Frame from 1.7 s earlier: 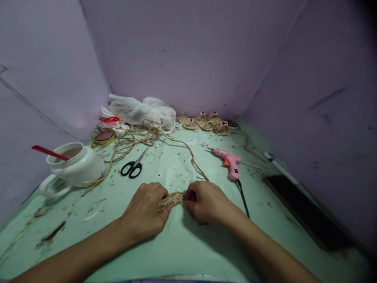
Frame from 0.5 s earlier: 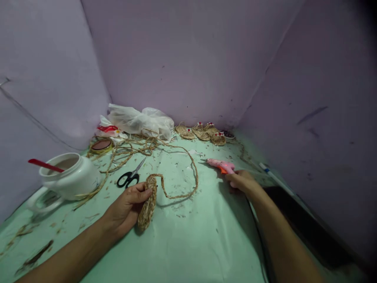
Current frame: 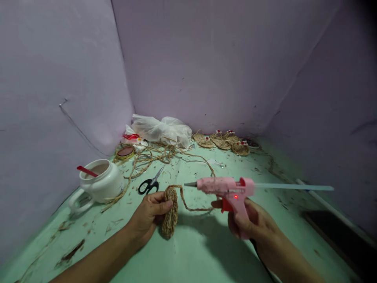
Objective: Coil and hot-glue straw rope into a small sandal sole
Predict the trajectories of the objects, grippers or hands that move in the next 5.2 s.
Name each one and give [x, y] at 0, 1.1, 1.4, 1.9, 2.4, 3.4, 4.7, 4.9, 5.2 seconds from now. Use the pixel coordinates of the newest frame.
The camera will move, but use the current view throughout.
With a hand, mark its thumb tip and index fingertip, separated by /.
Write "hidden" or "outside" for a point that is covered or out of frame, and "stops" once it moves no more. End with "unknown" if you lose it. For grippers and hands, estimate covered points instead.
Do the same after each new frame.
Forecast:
pink hot glue gun: [230, 191] [222, 199] [221, 200] [219, 201] [222, 198] [222, 199] [218, 205] stops
left hand: [178, 205]/[176, 203] [179, 208]/[178, 207] [178, 204]/[177, 205] [179, 202]/[176, 197] [178, 203]/[176, 196] [178, 202]/[176, 195] [176, 198]/[172, 192] stops
right hand: [233, 209]/[220, 206] [223, 217]/[215, 218] [222, 217]/[217, 220] [222, 220]/[215, 220] [227, 213]/[224, 229] [227, 212]/[222, 226] [224, 218]/[223, 231] [224, 218]/[217, 229] [223, 219]/[214, 228]

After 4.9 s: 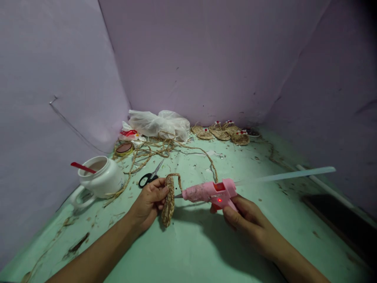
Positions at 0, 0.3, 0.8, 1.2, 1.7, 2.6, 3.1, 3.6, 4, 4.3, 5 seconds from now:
coiled straw sandal sole: [168, 202] [169, 202] [168, 202] [169, 203] [168, 201] [168, 200] [168, 200] [168, 211] [172, 213] stops
pink hot glue gun: [215, 193] [215, 194] [215, 195] [216, 193] [214, 197] [212, 203] [216, 203] [238, 160] [238, 164] stops
left hand: [174, 188]/[170, 185] [174, 188]/[170, 185] [174, 188]/[171, 184] [175, 188]/[171, 185] [173, 188]/[171, 186] [174, 186]/[170, 184] [173, 186]/[170, 184] [174, 195]/[173, 194] [180, 198]/[179, 199] [181, 199]/[183, 198] [184, 198]/[179, 200]
right hand: [221, 206]/[216, 217] [221, 207]/[213, 216] [221, 207]/[218, 217] [221, 205]/[218, 215] [220, 209]/[221, 222] [218, 215]/[220, 225] [223, 216]/[221, 224] [233, 164]/[239, 167] [195, 184]/[190, 175] [187, 187]/[180, 190] [194, 195]/[184, 195]

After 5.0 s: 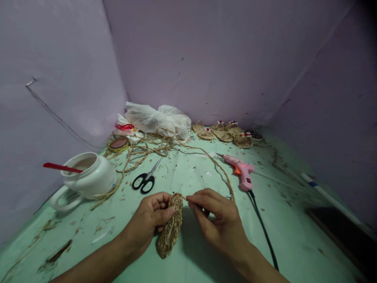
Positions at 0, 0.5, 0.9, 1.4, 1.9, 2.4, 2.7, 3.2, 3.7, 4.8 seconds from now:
coiled straw sandal sole: [171, 226] [185, 236] [187, 258] [187, 259] [187, 257] [186, 263] [187, 266] [193, 264] [196, 262] [195, 256]
braided straw rope: [221, 169] [223, 173] [221, 173] [220, 176] [219, 175] [220, 178] [221, 180] [224, 183] stops
left hand: [183, 209]/[177, 208] [186, 217]/[180, 219] [182, 225]/[179, 221] [180, 224]/[177, 223] [182, 226]/[176, 223] [172, 230]/[179, 221] [171, 244]/[184, 234] [173, 244]/[184, 225] [175, 243]/[184, 227] [173, 242]/[181, 231]
right hand: [195, 205]/[183, 204] [194, 210]/[184, 210] [191, 221]/[181, 223] [199, 224]/[199, 238] [199, 233]/[192, 240] [206, 248]/[194, 252] [204, 248]/[192, 248] [204, 241]/[195, 246] [211, 241]/[206, 241] [213, 246]/[201, 249]

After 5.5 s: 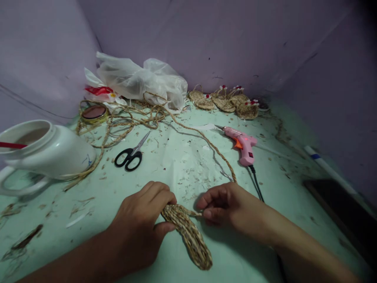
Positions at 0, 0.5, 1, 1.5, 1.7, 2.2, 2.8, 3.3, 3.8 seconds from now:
coiled straw sandal sole: [188, 233] [189, 231] [189, 230] [186, 222] [185, 221] [190, 224] [195, 230] stops
braided straw rope: [221, 156] [226, 156] [229, 153] [239, 159] [239, 162] [239, 167] [240, 169] [234, 167] [242, 164]
left hand: [165, 217]/[173, 206] [167, 217]/[174, 205] [169, 219]/[175, 210] [170, 221]/[174, 211] [175, 226]/[179, 192] [182, 219]/[187, 223] [181, 220]/[190, 220] [186, 218]/[191, 219] [185, 218]/[189, 222]
right hand: [203, 217]/[197, 213] [203, 213]/[197, 217] [211, 224]/[195, 226] [198, 234]/[193, 228] [198, 233]/[193, 229] [198, 234]/[198, 226] [228, 243]/[214, 237] [214, 224]/[210, 231] [217, 228]/[210, 236]

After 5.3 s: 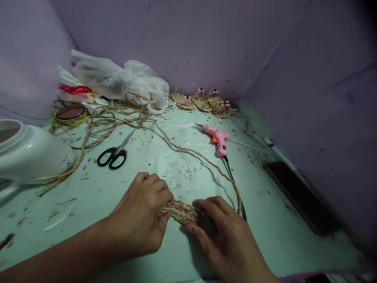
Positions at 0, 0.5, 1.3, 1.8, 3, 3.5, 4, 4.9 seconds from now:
coiled straw sandal sole: [178, 211] [179, 211] [179, 213] [180, 208] [168, 208] [170, 207] hidden hidden
braided straw rope: [214, 166] [219, 159] [219, 164] [221, 156] [210, 147] [209, 144] [207, 143] [210, 146]
left hand: [166, 213]/[172, 212] [168, 205]/[176, 206] [167, 206]/[170, 214] [172, 208]/[174, 208] [167, 216]/[170, 210] [169, 211]/[172, 213] [170, 212]/[175, 214] [170, 217]/[174, 213]
right hand: [194, 222]/[192, 207] [206, 208]/[196, 210] [190, 239]/[194, 216] [197, 218]/[192, 207] [182, 211]/[169, 210] [182, 212]/[171, 209] [185, 212]/[173, 213] [188, 219]/[168, 206]

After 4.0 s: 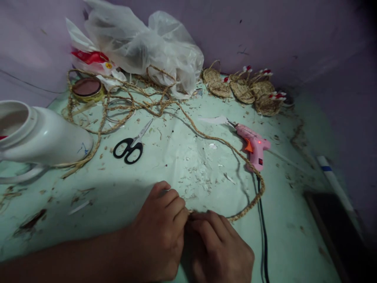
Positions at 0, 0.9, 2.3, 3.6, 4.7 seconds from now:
coiled straw sandal sole: hidden hidden hidden [190, 221] [198, 231]
braided straw rope: [246, 161] [251, 168] [255, 166] [264, 176] [259, 172]
left hand: [184, 229]/[188, 229] [183, 233]/[187, 227] [189, 240]/[185, 243] [183, 226]/[183, 231] [181, 229]/[193, 220]
right hand: [200, 231]/[186, 227] [202, 242]/[182, 222] [193, 232]/[191, 245] [195, 235]/[187, 232] [213, 245]/[216, 247]

